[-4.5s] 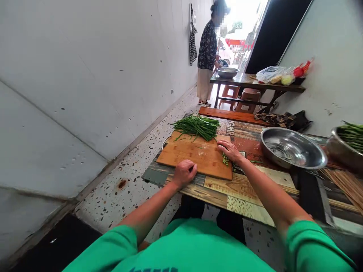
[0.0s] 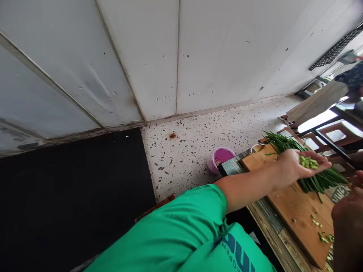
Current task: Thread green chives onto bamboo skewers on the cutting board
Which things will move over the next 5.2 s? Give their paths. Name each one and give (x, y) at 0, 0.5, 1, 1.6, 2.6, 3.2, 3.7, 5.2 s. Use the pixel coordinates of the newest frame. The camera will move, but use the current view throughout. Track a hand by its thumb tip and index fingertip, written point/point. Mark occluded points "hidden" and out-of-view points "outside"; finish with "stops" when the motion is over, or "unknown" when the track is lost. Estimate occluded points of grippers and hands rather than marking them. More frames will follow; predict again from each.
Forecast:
pile of chopped chive ends: (308, 162) (224, 137) hidden hidden hidden hidden hidden hidden
left hand: (301, 155)/(312, 152) (223, 130)/(227, 130) (229, 134)/(234, 137) (297, 201)/(291, 200) (273, 219)/(264, 216) (276, 222)/(270, 221) outside/(303, 262) unknown

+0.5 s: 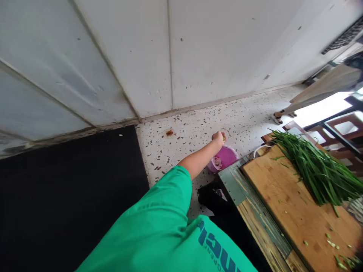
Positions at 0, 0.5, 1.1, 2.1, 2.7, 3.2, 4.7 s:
left hand: (223, 130)/(227, 129) (230, 134)/(236, 138) (315, 230)/(306, 224) (281, 242)/(270, 236) (285, 247)/(277, 244) outside unknown

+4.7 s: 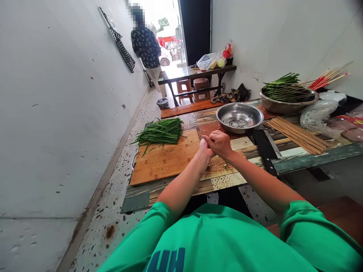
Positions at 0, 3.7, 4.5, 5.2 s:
bunch of long green chives: (161, 133) (161, 131) (163, 133) (171, 144)
right hand: (202, 135)/(211, 144) (164, 140)/(163, 142) (164, 142)/(165, 145) (174, 155)/(175, 157)

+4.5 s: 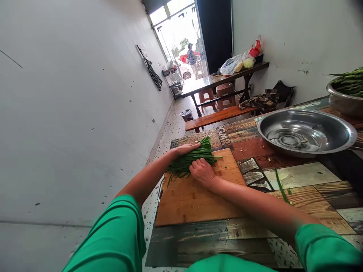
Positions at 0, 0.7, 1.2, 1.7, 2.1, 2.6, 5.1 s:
bunch of long green chives: (192, 157) (203, 173) (189, 177) (191, 178) (195, 185) (202, 184) (312, 114)
right hand: (192, 168)/(193, 170) (206, 189)/(207, 190) (203, 196)/(186, 162) (203, 191)/(195, 170) (207, 191)/(202, 175) (213, 193)/(207, 178) (298, 99)/(304, 89)

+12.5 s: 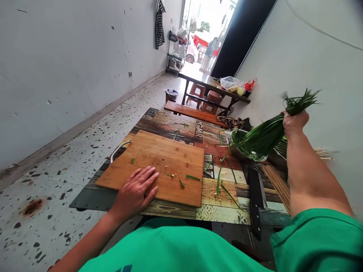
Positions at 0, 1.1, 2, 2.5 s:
bunch of long green chives: hidden (217, 134) (174, 159) (173, 159)
left hand: (156, 190)/(159, 175) (155, 189)/(159, 176) (174, 169)/(185, 141) (173, 169)/(187, 140)

